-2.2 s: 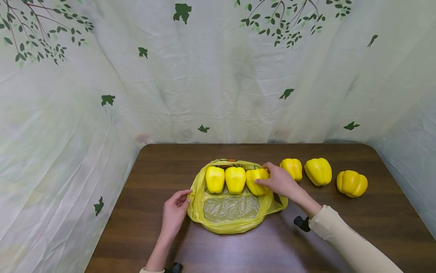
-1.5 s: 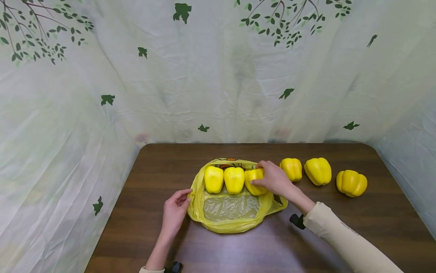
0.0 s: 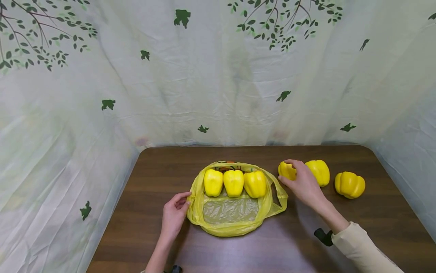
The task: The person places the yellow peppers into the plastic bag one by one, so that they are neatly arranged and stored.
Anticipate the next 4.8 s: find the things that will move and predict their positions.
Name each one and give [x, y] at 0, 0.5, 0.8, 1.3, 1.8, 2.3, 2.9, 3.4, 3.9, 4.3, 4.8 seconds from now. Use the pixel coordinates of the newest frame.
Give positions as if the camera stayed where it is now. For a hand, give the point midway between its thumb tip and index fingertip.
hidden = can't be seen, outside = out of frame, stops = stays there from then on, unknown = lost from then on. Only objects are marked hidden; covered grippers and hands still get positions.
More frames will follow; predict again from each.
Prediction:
yellow bell pepper: [288, 171] [288, 171] [288, 171] [289, 171] [288, 171] [287, 170] [278, 175] [270, 183] [260, 190] [248, 197] [235, 204]
right hand: [273, 170] [277, 166] [278, 166] [281, 168] [279, 168] [277, 166] [269, 171] [261, 179] [251, 186] [239, 193] [226, 199]

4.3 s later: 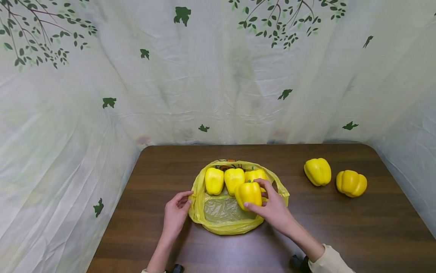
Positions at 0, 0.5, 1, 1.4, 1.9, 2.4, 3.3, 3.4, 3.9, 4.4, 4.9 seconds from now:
yellow bell pepper: [249, 196] [236, 202] [226, 206] [220, 207] [214, 207] stops
right hand: [240, 191] [227, 198] [217, 202] [211, 203] [205, 203] [204, 203] [206, 201] [207, 201] [216, 199] [225, 198] [238, 194]

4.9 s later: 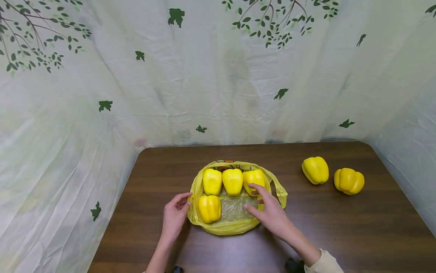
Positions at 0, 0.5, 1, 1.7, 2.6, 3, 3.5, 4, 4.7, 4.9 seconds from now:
right hand: [236, 195] [251, 191] [263, 190] [284, 187] [302, 175] [305, 170] [308, 166] [309, 160] [306, 162] [306, 163]

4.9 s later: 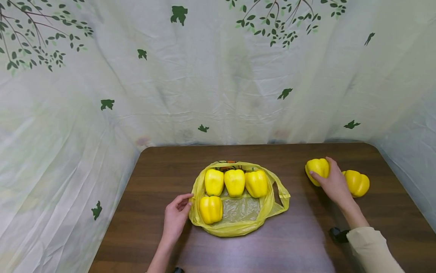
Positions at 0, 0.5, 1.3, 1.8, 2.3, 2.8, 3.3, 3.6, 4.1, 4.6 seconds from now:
yellow bell pepper: [317, 171] [316, 174] [314, 179] [312, 182] [309, 184] [306, 190] [303, 193] [300, 194] [293, 196] [285, 197]
right hand: [309, 165] [308, 168] [306, 174] [304, 175] [302, 178] [300, 183] [298, 186] [296, 187] [289, 187] [281, 190]

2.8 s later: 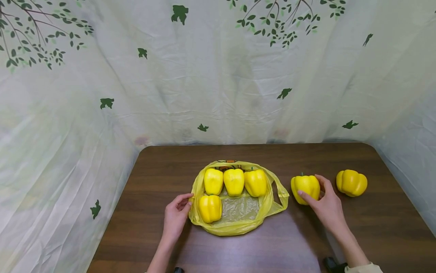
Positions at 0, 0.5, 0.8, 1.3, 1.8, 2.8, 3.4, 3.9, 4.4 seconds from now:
yellow bell pepper: [305, 189] [302, 192] [299, 193] [292, 195] [284, 196] [270, 198] [262, 198] [255, 200] [248, 202]
right hand: [299, 183] [297, 185] [295, 186] [288, 187] [280, 189] [265, 189] [256, 190] [248, 191] [242, 194]

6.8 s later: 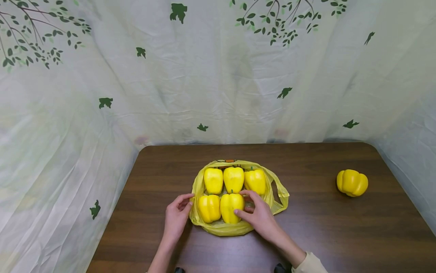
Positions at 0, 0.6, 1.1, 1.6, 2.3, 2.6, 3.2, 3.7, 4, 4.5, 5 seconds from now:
right hand: [227, 202] [228, 201] [233, 201] [238, 204] [253, 207] [261, 206] [278, 201] [295, 198] [305, 196] [322, 188] [331, 180]

